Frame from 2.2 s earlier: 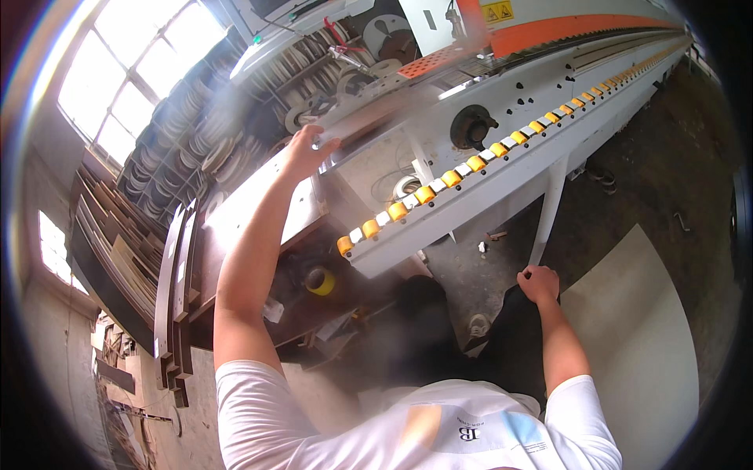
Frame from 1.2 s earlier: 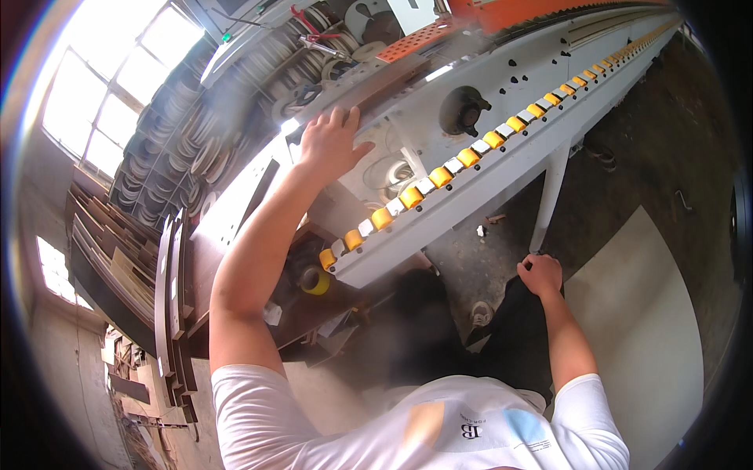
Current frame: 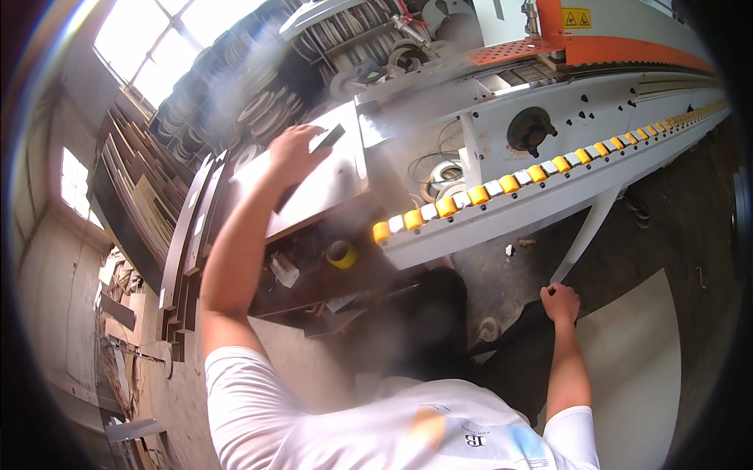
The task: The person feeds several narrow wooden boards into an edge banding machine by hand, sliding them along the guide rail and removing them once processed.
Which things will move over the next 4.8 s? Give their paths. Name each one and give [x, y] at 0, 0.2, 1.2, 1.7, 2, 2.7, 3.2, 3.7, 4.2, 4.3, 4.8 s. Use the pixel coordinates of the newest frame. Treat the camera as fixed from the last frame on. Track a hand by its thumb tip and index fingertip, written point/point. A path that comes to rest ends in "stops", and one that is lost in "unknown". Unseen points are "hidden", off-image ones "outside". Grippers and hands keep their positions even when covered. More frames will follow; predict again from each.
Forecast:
short narrow brown board: [315, 150] [315, 150] [422, 105] [445, 87] [442, 87] [461, 82] [518, 71] [508, 81] hidden hidden hidden
left hand: [328, 152]/[321, 134] [277, 180]/[269, 169] [384, 132]/[386, 116] [415, 108]/[415, 89] [420, 129]/[419, 107] [437, 132]/[432, 97] [501, 111]/[490, 76] [470, 123]/[471, 93] [350, 157]/[347, 146] [359, 153]/[354, 143] [310, 170]/[301, 155]

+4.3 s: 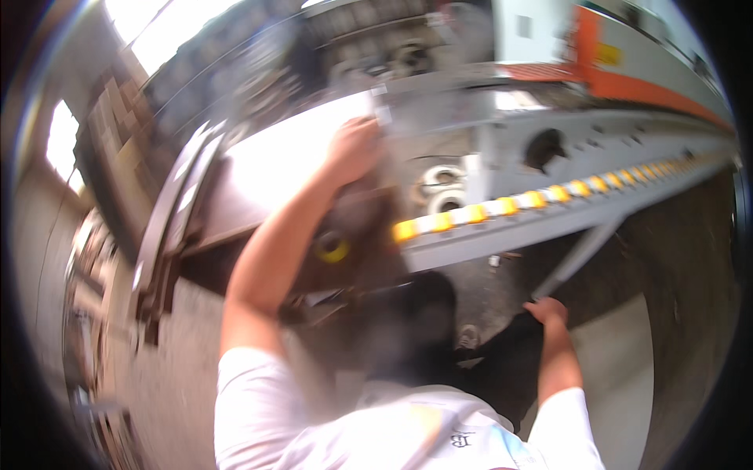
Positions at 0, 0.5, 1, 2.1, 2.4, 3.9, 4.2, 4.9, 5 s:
short narrow brown board: [198, 188] [198, 188] [197, 179] [413, 130] [439, 106] [482, 95] [521, 90] hidden hidden
left hand: [373, 144]/[368, 134] [316, 154]/[308, 137] [206, 211]/[187, 198] [343, 184]/[349, 162] [390, 136]/[399, 119] [480, 132]/[478, 104] [505, 133]/[506, 99] [313, 157]/[309, 138] [259, 167]/[250, 148]

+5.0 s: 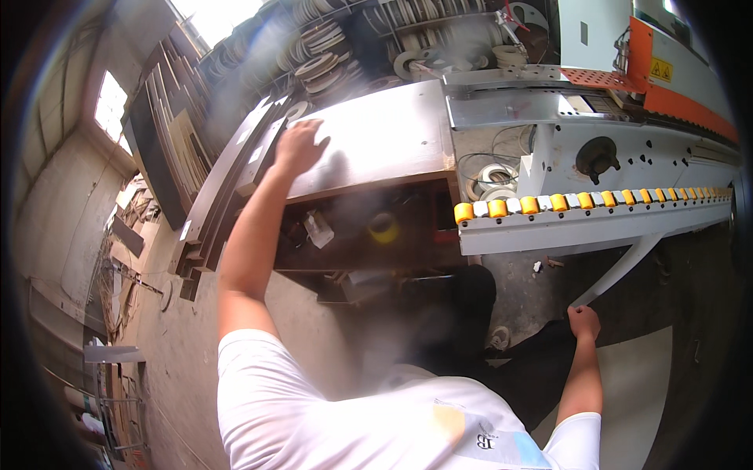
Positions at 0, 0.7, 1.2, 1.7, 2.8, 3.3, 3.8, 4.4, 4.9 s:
short narrow brown board: [261, 155] [274, 140] [367, 111] [488, 112] [543, 94] [550, 96] [585, 100] [605, 100] hidden
short narrow brown board: hidden [281, 146] [373, 119] [384, 124] [384, 124] [384, 124] [384, 124] [384, 124] [369, 127]
left hand: [326, 139]/[318, 121] [277, 163]/[267, 149] [351, 142]/[349, 122] [437, 145]/[441, 124] [480, 59]/[484, 52] [525, 133]/[520, 104] [562, 132]/[560, 100] [511, 136]/[514, 116] [341, 158]/[327, 142]

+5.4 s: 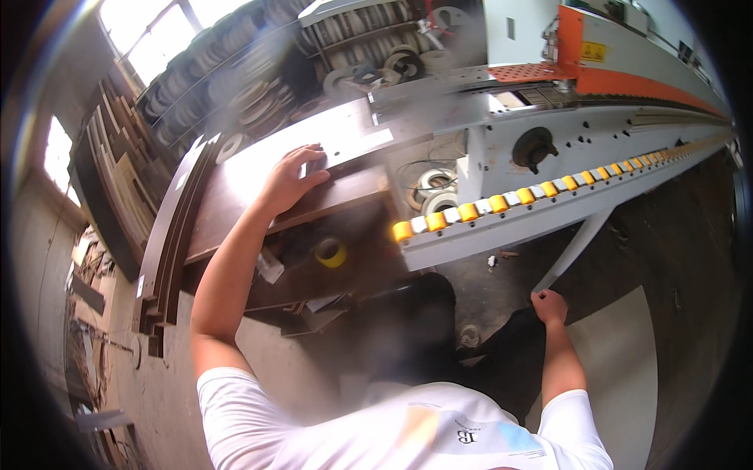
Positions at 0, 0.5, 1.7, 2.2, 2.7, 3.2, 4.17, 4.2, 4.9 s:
short narrow brown board: [347, 150] [465, 101] [472, 96] [476, 97] [496, 96] [540, 93] hidden hidden hidden
long narrow brown board: [166, 211] [166, 211] [166, 211] [166, 211] [166, 211] [166, 211] [166, 211] [166, 211] [182, 196]
left hand: [323, 174]/[321, 153] [424, 119]/[420, 105] [424, 108]/[428, 98] [447, 129]/[446, 108] [450, 139]/[450, 105] [504, 129]/[497, 95] [245, 180]/[234, 165] [233, 185]/[221, 171] [188, 219]/[174, 215]

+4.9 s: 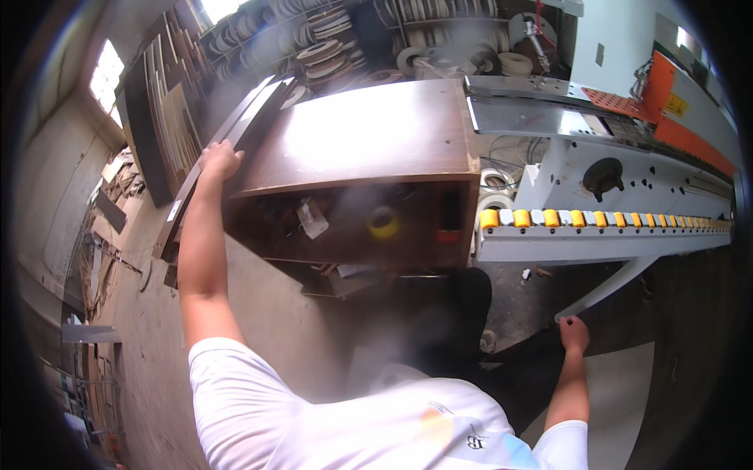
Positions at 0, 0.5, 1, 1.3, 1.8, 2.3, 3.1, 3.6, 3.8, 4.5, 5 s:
long narrow brown board: [239, 129] [336, 82] [525, 119] [554, 116] [579, 115] [599, 120] [609, 123] hidden hidden hidden hidden
long narrow brown board: hidden [278, 138] [278, 138] [278, 138] [278, 138] [278, 138] [278, 138] [278, 138] [249, 122] [271, 113] [483, 102]
left hand: [241, 154]/[225, 148] [294, 139]/[285, 115] [441, 145]/[449, 121] [479, 123]/[485, 108] [519, 114]/[524, 101] [561, 114]/[561, 103] [502, 98]/[500, 75] [276, 129]/[260, 116] [245, 150]/[231, 145] [250, 148]/[234, 142] [364, 144]/[362, 119]

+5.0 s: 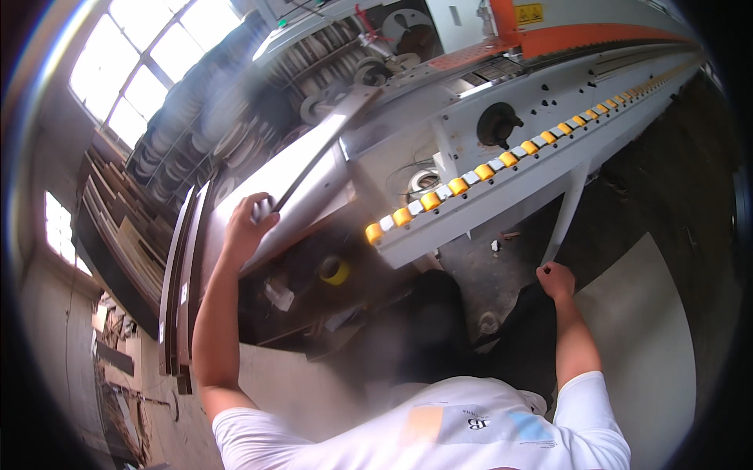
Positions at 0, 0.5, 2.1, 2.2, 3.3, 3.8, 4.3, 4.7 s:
long narrow brown board: [315, 147] [409, 108] [359, 84] [359, 84] hidden hidden hidden hidden
long narrow brown board: [191, 276] [191, 276] [191, 276] [191, 276] [191, 276] [190, 244] [197, 241] [236, 189]
left hand: [274, 218]/[264, 198] [342, 161]/[342, 142] [168, 227]/[143, 215] [152, 225]/[126, 213] [129, 259]/[111, 246] [199, 267]/[185, 266] [204, 276]/[193, 270] [220, 267]/[208, 244]

